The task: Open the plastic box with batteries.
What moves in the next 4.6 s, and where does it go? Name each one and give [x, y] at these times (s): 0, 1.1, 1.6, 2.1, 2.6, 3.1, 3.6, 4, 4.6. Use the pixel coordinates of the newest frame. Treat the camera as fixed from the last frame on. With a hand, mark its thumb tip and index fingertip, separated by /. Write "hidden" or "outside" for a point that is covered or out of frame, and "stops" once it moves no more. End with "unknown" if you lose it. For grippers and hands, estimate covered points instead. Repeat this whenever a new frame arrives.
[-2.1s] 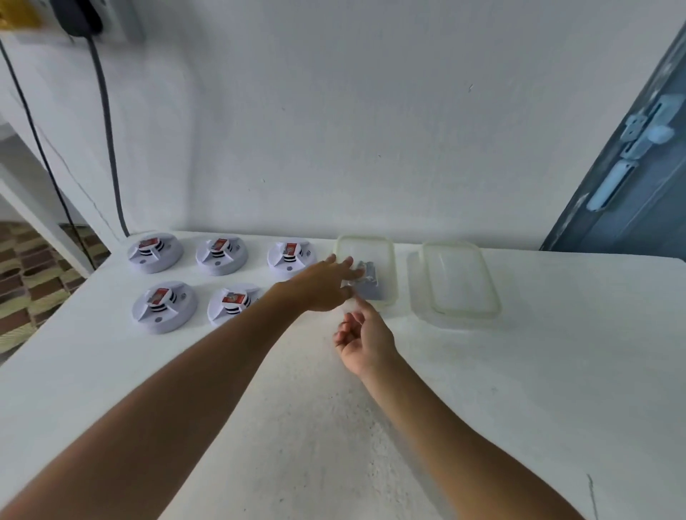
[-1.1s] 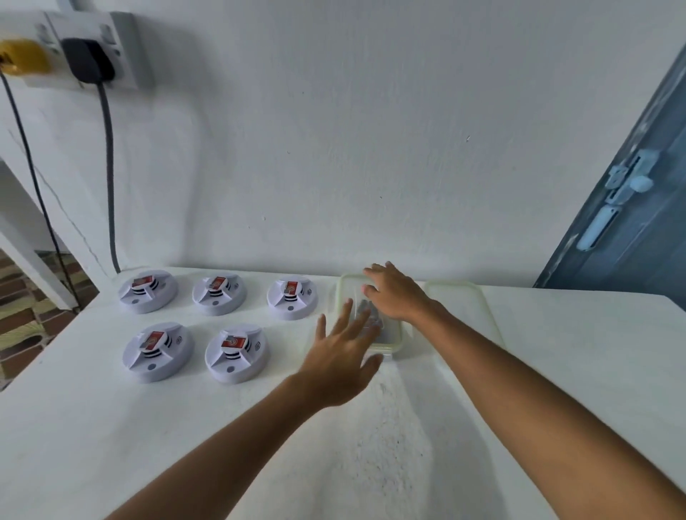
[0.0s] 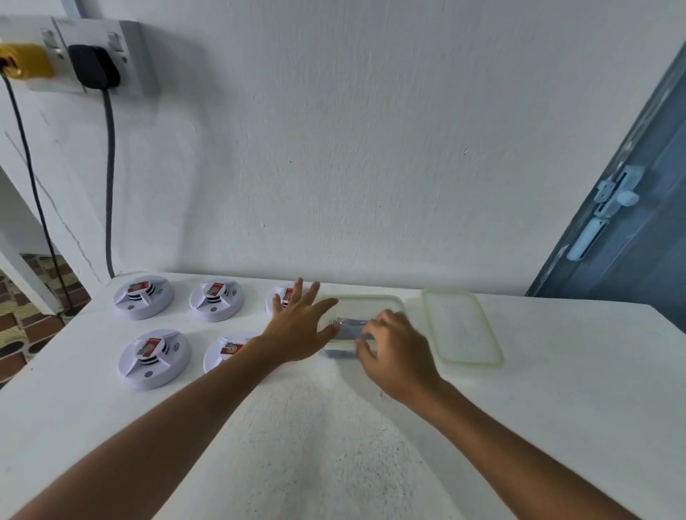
left hand: [340, 323]/[336, 296] [349, 329]/[349, 306] [368, 379]/[363, 331] [349, 341]/[347, 323] [346, 324]/[338, 296] [346, 325]/[338, 296] [346, 324]/[339, 302] [360, 366]/[359, 341] [334, 327]/[329, 303]
right hand: [357, 338]/[365, 341] [330, 358]/[337, 369] [358, 320]/[363, 296] [359, 327]/[380, 309] [352, 337]/[360, 332] [344, 358]/[343, 366] [367, 346]/[390, 327] [355, 302]/[355, 285] [359, 329]/[389, 311]

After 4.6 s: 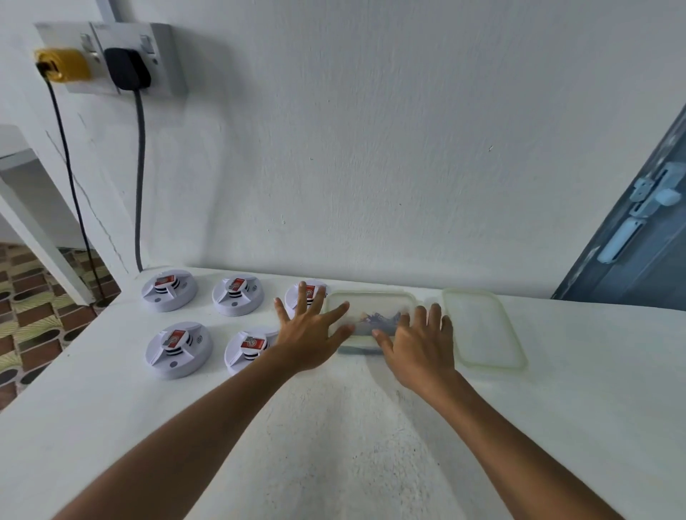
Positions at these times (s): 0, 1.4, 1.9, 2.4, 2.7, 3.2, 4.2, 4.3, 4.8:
clear plastic box of batteries: [370, 327] [376, 325] [373, 332] [371, 338] [368, 344] [368, 333] [366, 323] [371, 319] [393, 296]
green-rimmed battery box lid: [370, 315] [376, 316] [375, 321] [373, 328] [368, 334] [369, 308] [306, 273] [309, 282] [367, 335]
left hand: [352, 324]/[347, 301] [355, 326]/[348, 300] [345, 304]/[328, 279] [351, 336]/[330, 318] [340, 329]/[329, 316] [342, 306]/[327, 292] [291, 261]/[298, 247] [291, 268]/[299, 253] [344, 314]/[348, 313]
right hand: [378, 327]/[408, 310] [354, 342]/[356, 348] [371, 342]/[399, 329] [380, 341]/[389, 326] [387, 346]/[400, 334] [391, 307]/[419, 286] [384, 394]/[375, 369] [382, 383]/[374, 359] [404, 344]/[396, 339]

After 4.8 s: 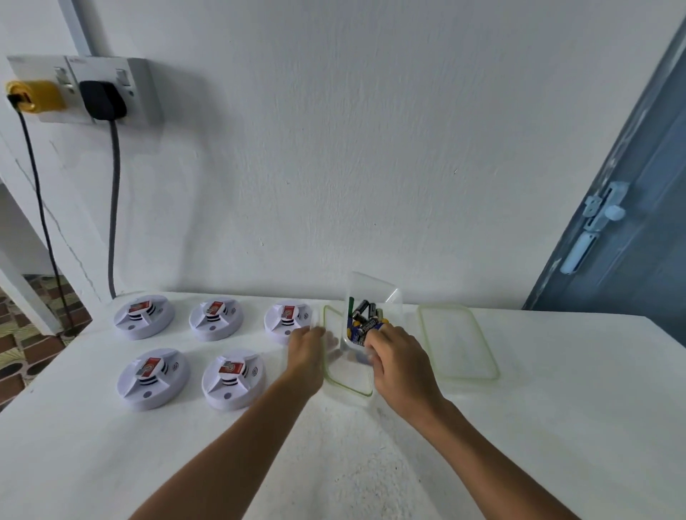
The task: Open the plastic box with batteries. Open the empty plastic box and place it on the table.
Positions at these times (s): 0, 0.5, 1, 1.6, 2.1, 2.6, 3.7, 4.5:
clear plastic box of batteries: [370, 313] [358, 343] [355, 349] [358, 352] [360, 337] stops
green-rimmed battery box lid: [346, 354] [353, 362] [353, 366] [358, 370] [358, 355] stops
left hand: [322, 333]/[327, 332] [315, 351]/[322, 345] [318, 357]/[316, 341] [339, 409]/[339, 374] [337, 389]/[337, 358] [350, 325]/[359, 319] [464, 351]/[454, 330] [472, 354]/[454, 323]
right hand: [381, 361]/[373, 356] [371, 392]/[364, 383] [368, 394]/[357, 374] [381, 419]/[386, 396] [378, 402]/[382, 385] [417, 374]/[412, 367] [463, 366]/[454, 381] [469, 319]/[463, 305]

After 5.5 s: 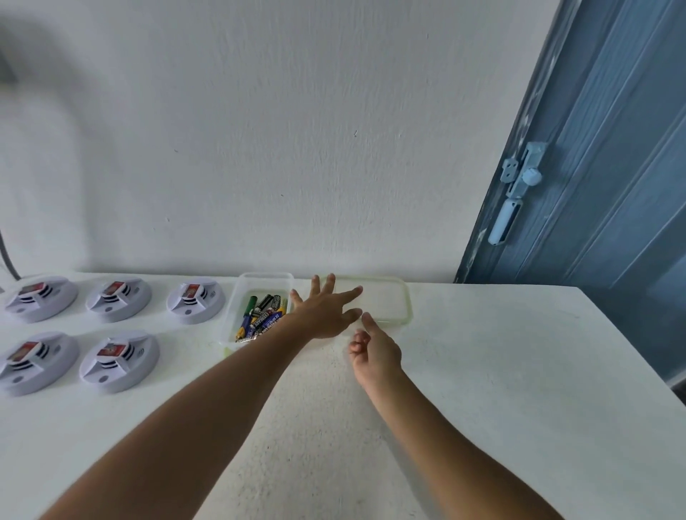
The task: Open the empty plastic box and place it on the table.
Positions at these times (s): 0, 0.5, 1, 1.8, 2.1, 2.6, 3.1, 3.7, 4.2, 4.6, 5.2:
empty clear plastic box: [362, 310] [363, 310] [368, 312] [371, 310] [371, 311] [372, 311] [371, 312] [374, 317] [372, 317] [373, 317] [377, 320]
green-rimmed empty box lid: [362, 300] [363, 300] [369, 301] [371, 300] [371, 302] [372, 301] [371, 301] [374, 308] [372, 307] [373, 307] [378, 309]
left hand: [361, 309]/[360, 284] [359, 309]/[360, 284] [367, 306]/[364, 283] [379, 312]/[378, 286] [381, 313]/[377, 285] [384, 313]/[377, 285] [380, 318]/[374, 305] [357, 317]/[355, 295] [356, 314]/[353, 293] stops
right hand: [358, 316]/[356, 323] [391, 310]/[419, 318] [402, 297]/[409, 285] [366, 329]/[375, 335] [369, 329]/[367, 340] [382, 330]/[388, 343] [395, 300]/[403, 305] [359, 330]/[365, 335] [362, 328]/[370, 332] [368, 324]/[390, 335] [409, 309]/[419, 294]

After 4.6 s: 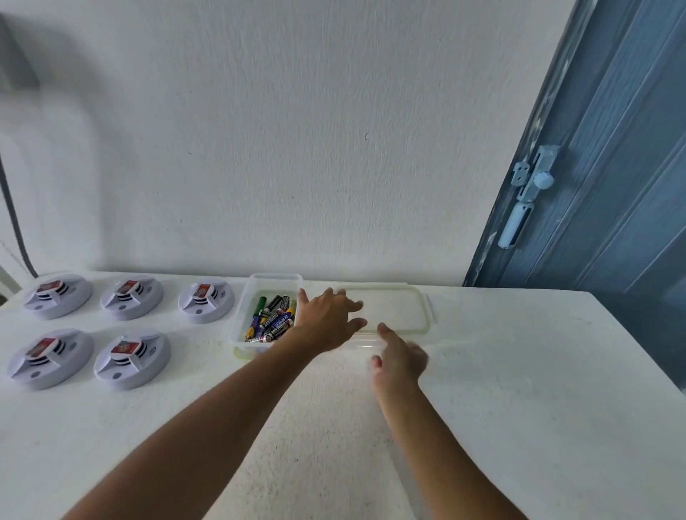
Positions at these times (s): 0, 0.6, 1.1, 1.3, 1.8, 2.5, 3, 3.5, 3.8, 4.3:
empty clear plastic box: [382, 319] [386, 322] [381, 321] [380, 321] [377, 327] [372, 312] [401, 291] [375, 315] stops
green-rimmed empty box lid: [382, 309] [387, 311] [381, 311] [380, 310] [372, 273] [309, 263] [367, 320] [373, 331] [376, 330] [378, 331]
left hand: [365, 317]/[361, 296] [367, 314]/[360, 292] [373, 304]/[361, 283] [372, 304]/[351, 286] [361, 268]/[338, 252] [298, 257]/[310, 244] [345, 307]/[353, 304] [331, 330]/[335, 328] [333, 328]/[343, 323] [363, 375]/[351, 331]
right hand: [377, 326]/[398, 337] [417, 312]/[428, 296] [401, 320]/[411, 329] [403, 326]/[408, 337] [399, 281]/[411, 286] [378, 345]/[367, 338] [402, 327]/[395, 324] [377, 361]/[368, 350] [406, 347]/[394, 321] [391, 368]/[403, 345]

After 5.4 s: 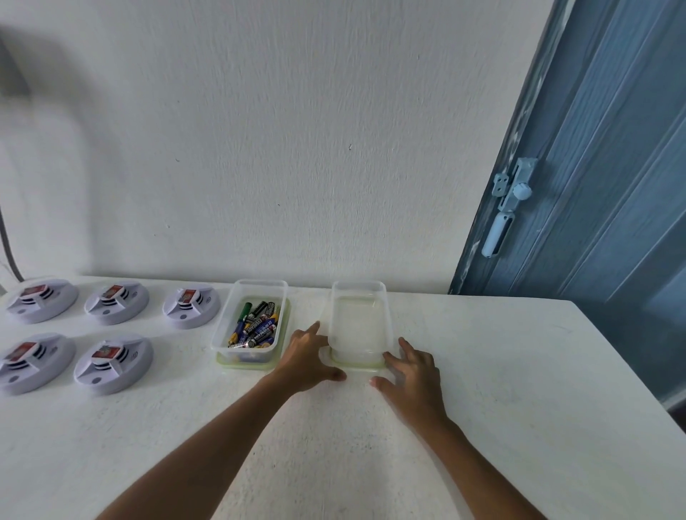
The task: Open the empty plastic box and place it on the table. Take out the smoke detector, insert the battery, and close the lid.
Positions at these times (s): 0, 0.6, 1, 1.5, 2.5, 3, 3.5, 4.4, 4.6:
round white smoke detector: [113, 362] [113, 362] [113, 362] [113, 362] [68, 341] [73, 351] [31, 315] [293, 292] [312, 289]
white smoke detector back plate: hidden hidden hidden hidden [44, 340] [65, 350] [101, 357] [119, 370] [119, 370]
left hand: [346, 375]/[333, 337] [346, 376]/[331, 336] [319, 343]/[314, 311] [166, 352]/[174, 306] [48, 350]/[105, 305] [64, 349]/[104, 317] outside/[69, 295] [287, 266]/[301, 262] [307, 265]/[317, 256]
right hand: [370, 376]/[382, 350] [370, 378]/[383, 352] [395, 352]/[402, 329] [208, 333]/[217, 294] [63, 367]/[107, 322] [73, 386]/[112, 339] [112, 380]/[142, 356] [303, 305]/[308, 307] [323, 304]/[325, 304]

